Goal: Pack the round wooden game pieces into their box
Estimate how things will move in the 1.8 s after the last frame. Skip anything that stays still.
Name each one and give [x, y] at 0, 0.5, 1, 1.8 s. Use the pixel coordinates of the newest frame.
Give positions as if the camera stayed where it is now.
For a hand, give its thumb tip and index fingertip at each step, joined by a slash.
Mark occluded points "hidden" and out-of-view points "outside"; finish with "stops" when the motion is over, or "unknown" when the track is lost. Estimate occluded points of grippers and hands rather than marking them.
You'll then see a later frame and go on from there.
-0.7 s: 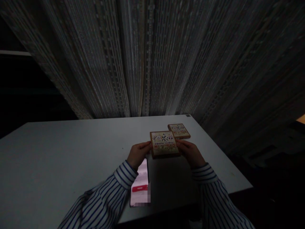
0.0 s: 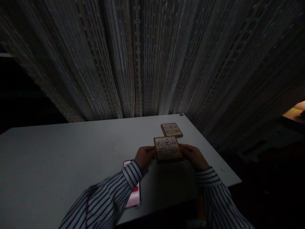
square printed game box: [168, 149] [176, 150] [180, 151] [182, 150]
left hand: [158, 150]/[160, 149] [166, 152]/[166, 152] [172, 153]/[169, 152] [174, 153]/[171, 153]
right hand: [179, 148]/[176, 145] [186, 149]/[183, 147] [190, 150]/[187, 149] [191, 149]/[189, 148]

